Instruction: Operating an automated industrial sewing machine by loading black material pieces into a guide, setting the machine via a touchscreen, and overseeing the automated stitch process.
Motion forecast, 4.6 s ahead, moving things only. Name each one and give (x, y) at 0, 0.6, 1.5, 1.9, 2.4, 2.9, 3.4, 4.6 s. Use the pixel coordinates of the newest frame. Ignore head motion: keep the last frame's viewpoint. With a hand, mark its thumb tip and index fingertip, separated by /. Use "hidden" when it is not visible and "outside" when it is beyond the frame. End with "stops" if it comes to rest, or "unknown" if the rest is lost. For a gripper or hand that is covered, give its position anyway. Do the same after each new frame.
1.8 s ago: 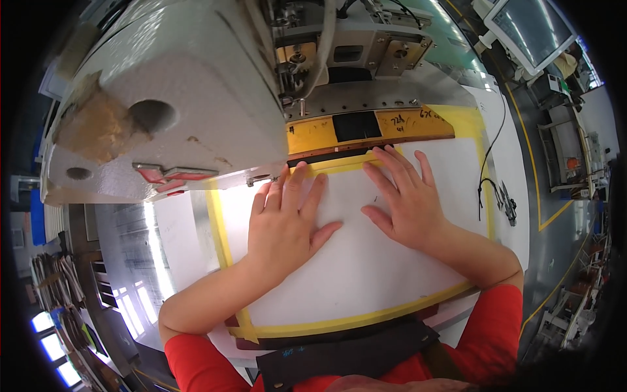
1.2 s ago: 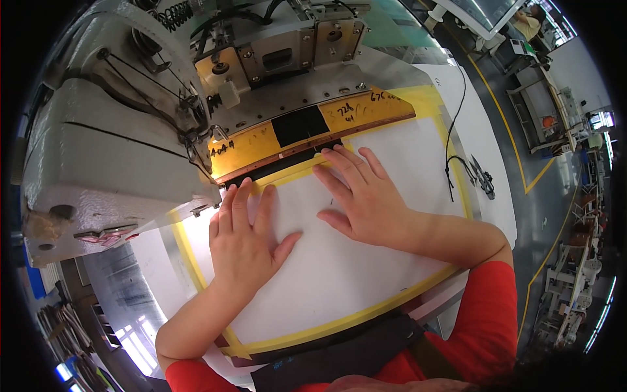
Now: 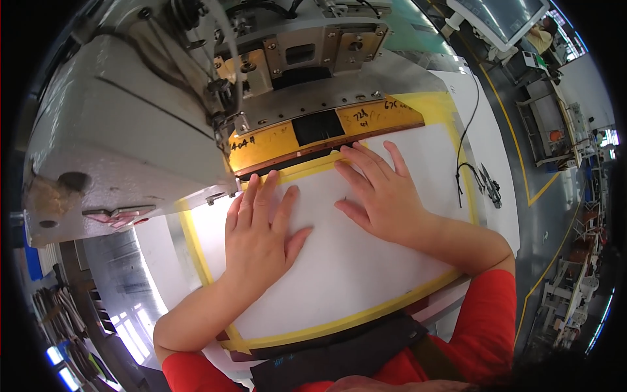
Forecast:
black fabric panel with rounded corners: hidden hidden outside (227, 384) (237, 381) (238, 378) (154, 388) (315, 218)
narrow black fabric piece with tab: (305, 158) (308, 155) hidden hidden hidden hidden hidden (318, 130)
left hand: (301, 229)/(292, 188) (311, 225)/(295, 181) outside (236, 371)/(224, 377) (243, 368)/(235, 376) (237, 382)/(236, 384) outside/(170, 389) (274, 230)/(268, 209)
right hand: (343, 203)/(343, 165) (351, 197)/(348, 160) (364, 143)/(356, 125) (381, 132)/(373, 117) (377, 134)/(369, 118) (373, 141)/(363, 126) (296, 355)/(247, 305) (298, 178)/(311, 173)

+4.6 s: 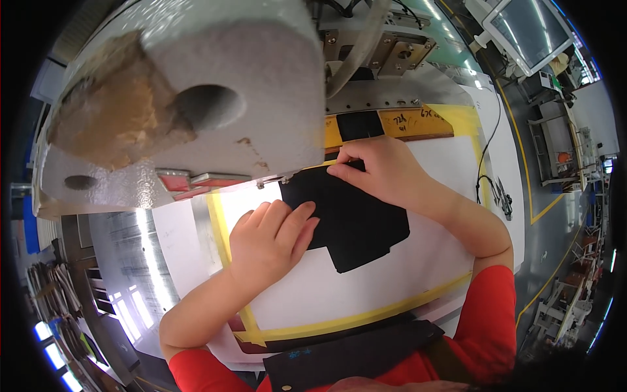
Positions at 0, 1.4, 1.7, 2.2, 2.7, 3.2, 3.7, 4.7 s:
black fabric panel with rounded corners: (345, 211) (346, 200) (340, 200) (331, 202) stops
left hand: (306, 220)/(305, 198) (317, 226)/(305, 178) (314, 226)/(304, 178) (317, 226)/(310, 183) (307, 225)/(308, 177) (331, 219)/(334, 171) (328, 215)/(328, 169) (322, 231)/(307, 177)
right hand: (334, 171)/(345, 167) (370, 161)/(389, 151) (367, 177)/(367, 155) (336, 211)/(329, 173) (351, 216)/(353, 171) (342, 219)/(346, 175) (334, 216)/(340, 170) (353, 212)/(355, 165)

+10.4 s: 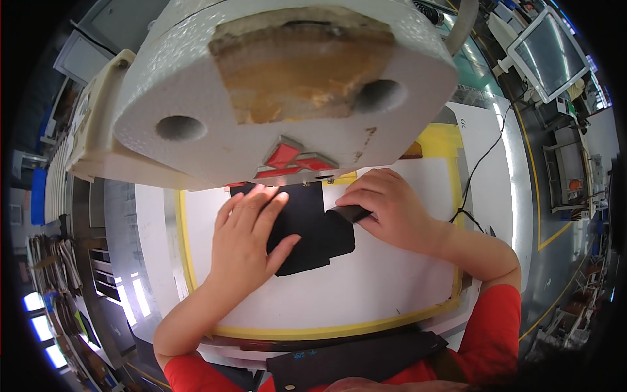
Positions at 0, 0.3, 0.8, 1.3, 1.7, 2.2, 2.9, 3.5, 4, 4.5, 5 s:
black fabric panel with rounded corners: (299, 220) (281, 211) (285, 215) stops
left hand: (288, 234)/(277, 193) (333, 232)/(336, 202) (333, 232)/(333, 190) (334, 229)/(332, 187) (334, 229)/(329, 186) (329, 230)/(326, 183) (333, 230)/(330, 185) stops
right hand: (354, 213)/(342, 196) (347, 175)/(350, 174) (343, 168)/(358, 168) (344, 169)/(353, 160) (354, 200)/(343, 180) (354, 210)/(342, 186) stops

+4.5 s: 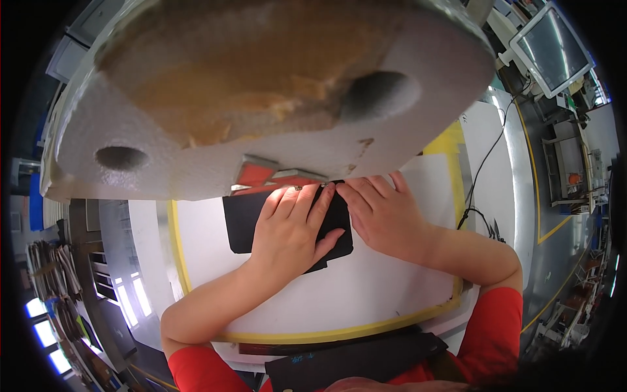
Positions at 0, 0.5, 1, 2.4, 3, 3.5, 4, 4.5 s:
black fabric panel with rounded corners: (284, 218) (282, 217) (280, 216) (288, 204) (367, 201) (495, 266) (530, 275) (487, 288)
left hand: (332, 232)/(328, 187) (332, 231)/(326, 187) (331, 230)/(325, 186) (275, 218)/(282, 194) (285, 241)/(289, 221) (284, 227)/(286, 204) (282, 221)/(282, 199) (279, 223)/(280, 200)
right hand: (354, 212)/(343, 185) (354, 211)/(343, 183) (351, 210)/(341, 184) (303, 264)/(293, 239) (361, 234)/(350, 219) (513, 239)/(520, 224) (529, 280)/(535, 276) (538, 257)/(537, 255)

